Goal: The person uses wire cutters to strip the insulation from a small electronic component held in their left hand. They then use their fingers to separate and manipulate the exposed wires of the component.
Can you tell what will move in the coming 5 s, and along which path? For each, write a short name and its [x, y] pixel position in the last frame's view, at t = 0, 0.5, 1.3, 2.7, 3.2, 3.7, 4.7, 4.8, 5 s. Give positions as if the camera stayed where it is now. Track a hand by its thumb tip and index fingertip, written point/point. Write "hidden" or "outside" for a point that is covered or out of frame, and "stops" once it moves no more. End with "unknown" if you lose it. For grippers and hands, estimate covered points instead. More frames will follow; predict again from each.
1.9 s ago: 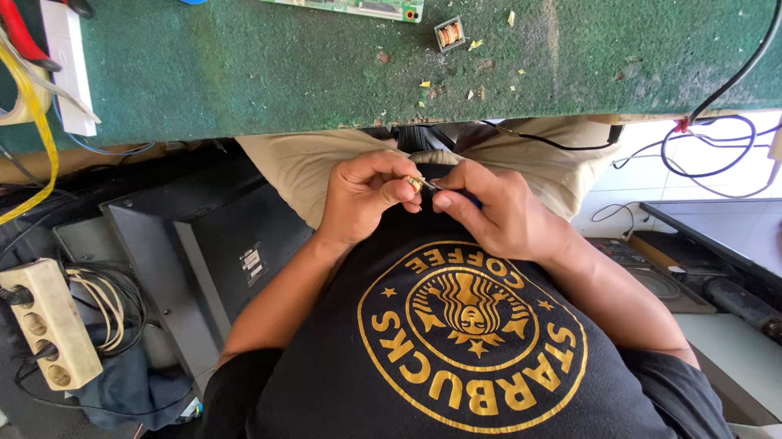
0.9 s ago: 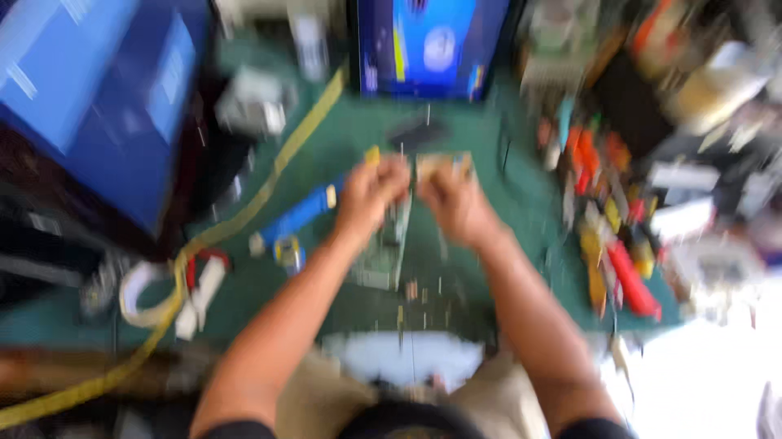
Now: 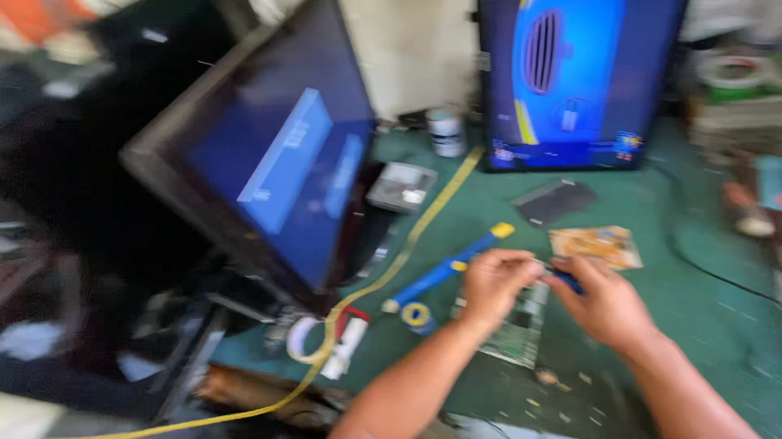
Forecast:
blue-handled wire cutters: [565, 278] [556, 280] [559, 267] [552, 270] [551, 266] stops
small copper coil component: hidden [523, 264] [525, 254] [522, 254] [512, 248] [520, 248] stops
yellow insulation cap: hidden [524, 261] hidden [524, 251] [513, 246] [519, 247] [531, 252] stops
left hand: [535, 267]/[530, 257] [528, 274]/[518, 259] [528, 258]/[520, 245] [519, 257]/[517, 245] [510, 251]/[513, 235] [525, 256]/[515, 239] [536, 262]/[525, 246] [534, 260]/[522, 245] [530, 257]/[517, 244]
right hand: [550, 285]/[557, 268] [540, 280]/[542, 273] [540, 266]/[552, 248] [533, 270]/[550, 252] [531, 266]/[549, 243] [538, 264]/[553, 243] stops

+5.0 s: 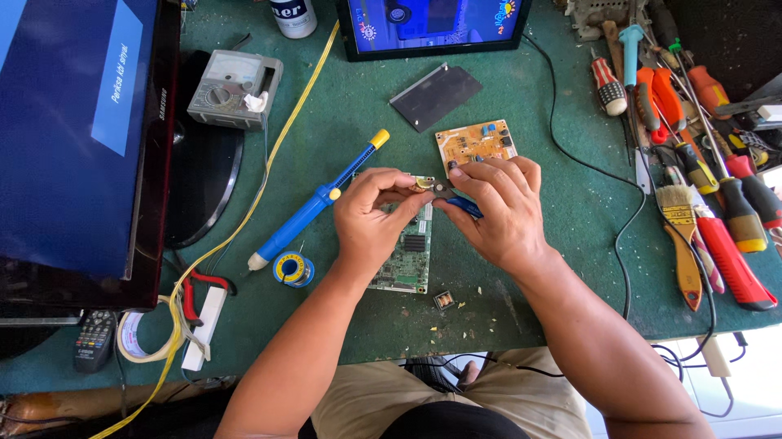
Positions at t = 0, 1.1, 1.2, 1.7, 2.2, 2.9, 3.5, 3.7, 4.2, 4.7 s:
blue-handled wire cutters: [457, 200] [456, 198] [457, 198] [461, 198] [468, 203] [464, 203] [457, 205] [475, 193] [486, 234] [478, 197]
yellow insulation cap: [424, 183] [423, 181] [424, 179] [423, 176] [419, 175] [423, 184] [419, 187] [433, 174] [453, 244] [450, 256]
left hand: [428, 193]/[411, 178] [426, 190]/[413, 175] [423, 186]/[414, 175] [421, 186]/[412, 172] [418, 185]/[407, 172] [423, 184]/[419, 189] [420, 197]/[412, 178] [411, 195]/[410, 178] [410, 204]/[413, 176] [419, 205]/[418, 179]
right hand: [438, 199]/[453, 176] [437, 199]/[452, 182] [438, 198]/[455, 180] [439, 196]/[458, 180] [443, 201]/[458, 179] [441, 200]/[457, 184] [437, 207]/[451, 190] [452, 197]/[460, 179] [471, 252]/[470, 234] [460, 214]/[466, 178]

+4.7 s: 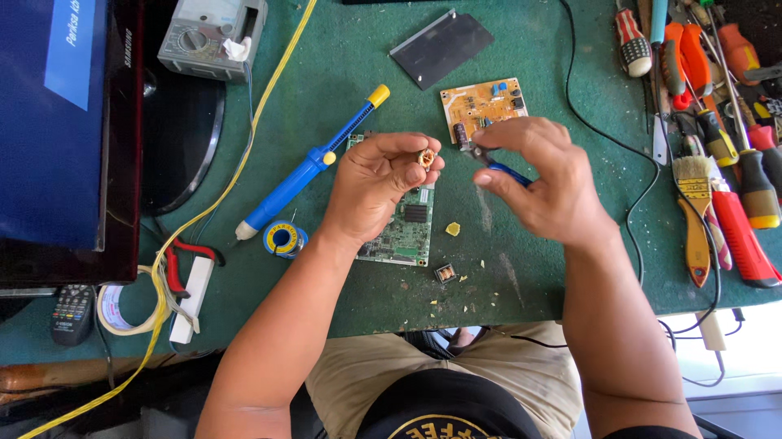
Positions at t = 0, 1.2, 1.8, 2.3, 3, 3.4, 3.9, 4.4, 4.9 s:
blue-handled wire cutters: [499, 167] [472, 176] [467, 175] [472, 174] [485, 199] stops
small copper coil component: [425, 157] [429, 150] [431, 155] [435, 158] [430, 171] [457, 188] [457, 185] [463, 190] [466, 184]
left hand: [424, 174]/[424, 143] [442, 161]/[434, 136] [436, 159]/[433, 137] [440, 164]/[433, 140] [416, 172]/[442, 169] [454, 198]/[458, 185] [467, 200]/[460, 176] [470, 206]/[463, 200] [455, 187]/[468, 186]
right hand: [469, 184]/[478, 144] [452, 174]/[459, 149] [443, 179]/[450, 158] [450, 178]/[455, 157] [473, 172]/[480, 155] [465, 185]/[467, 177] [463, 184]/[470, 180] [469, 181]/[470, 188] [475, 171]/[483, 181]

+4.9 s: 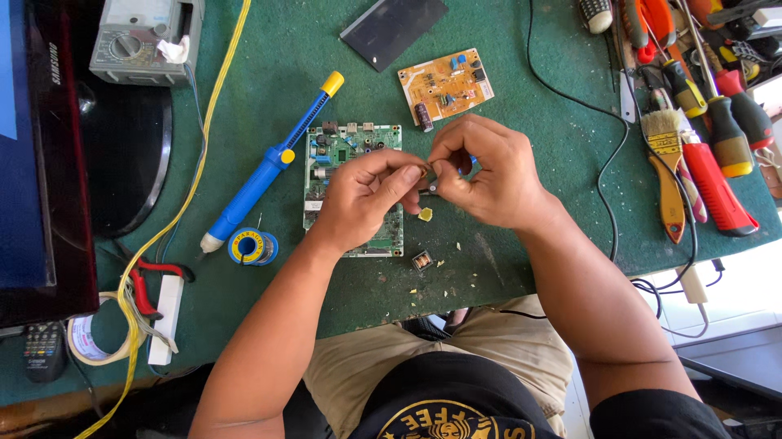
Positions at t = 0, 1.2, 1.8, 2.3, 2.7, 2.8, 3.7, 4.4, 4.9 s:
small copper coil component: [425, 169] [409, 162] [409, 160] [410, 158] [410, 159] [410, 160] [410, 163] [410, 158] [413, 163]
left hand: [414, 173]/[428, 172] [423, 171]/[405, 148] [399, 162]/[390, 138] [420, 175]/[406, 147] [408, 173]/[390, 173] [385, 165]/[360, 169] [419, 179]/[389, 121] [413, 175]/[390, 131] [421, 178]/[402, 138]
right hand: [431, 155]/[441, 164] [428, 149]/[434, 153] [455, 129]/[451, 135] [419, 155]/[418, 139] [450, 139]/[449, 151] [518, 105]/[511, 99] [425, 159]/[429, 159] [418, 153]/[423, 154] [422, 153]/[425, 152]

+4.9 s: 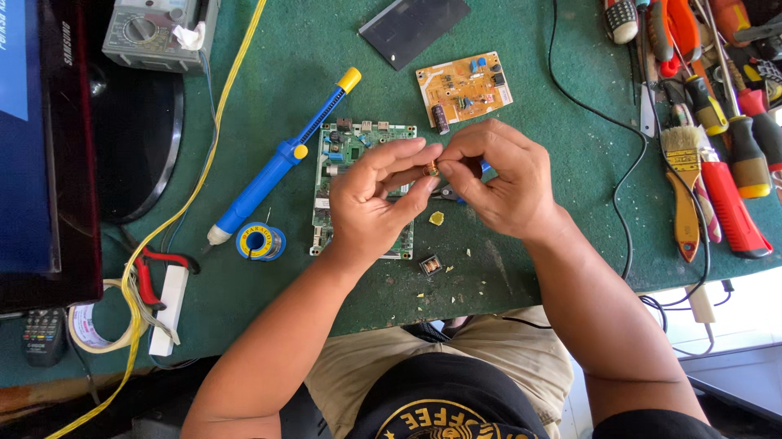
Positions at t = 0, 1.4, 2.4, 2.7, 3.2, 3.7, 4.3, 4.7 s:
small copper coil component: [431, 168] [426, 173] [427, 155] [425, 156] [424, 159] [424, 163] [413, 151] [418, 159]
left hand: [439, 184]/[422, 142] [438, 185]/[417, 146] [419, 160]/[420, 147] [422, 163]/[415, 149] unknown

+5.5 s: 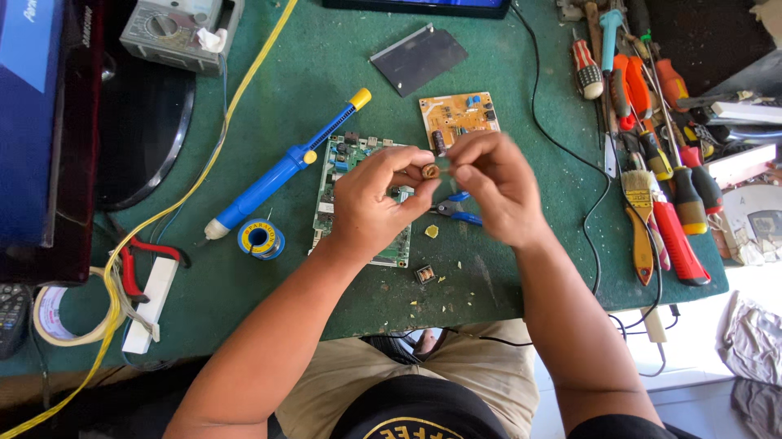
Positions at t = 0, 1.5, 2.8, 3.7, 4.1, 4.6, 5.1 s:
blue-handled wire cutters: [456, 209] [457, 194] [442, 196] [442, 187] [446, 170] [457, 180] [444, 201]
small copper coil component: [430, 172] [379, 128] [415, 157] [413, 166] [373, 135] [390, 142] [408, 153]
left hand: [432, 175]/[425, 151] [373, 141]/[377, 105] [407, 163]/[421, 142] [411, 164]/[421, 157] [372, 128]/[387, 130] [385, 139]/[399, 126] [400, 154]/[412, 135]
right hand: [465, 168]/[465, 160] [453, 212]/[461, 187] [449, 181]/[451, 221] [435, 190]/[462, 206] [440, 181]/[465, 187] [447, 181]/[456, 204] [445, 175]/[453, 222]

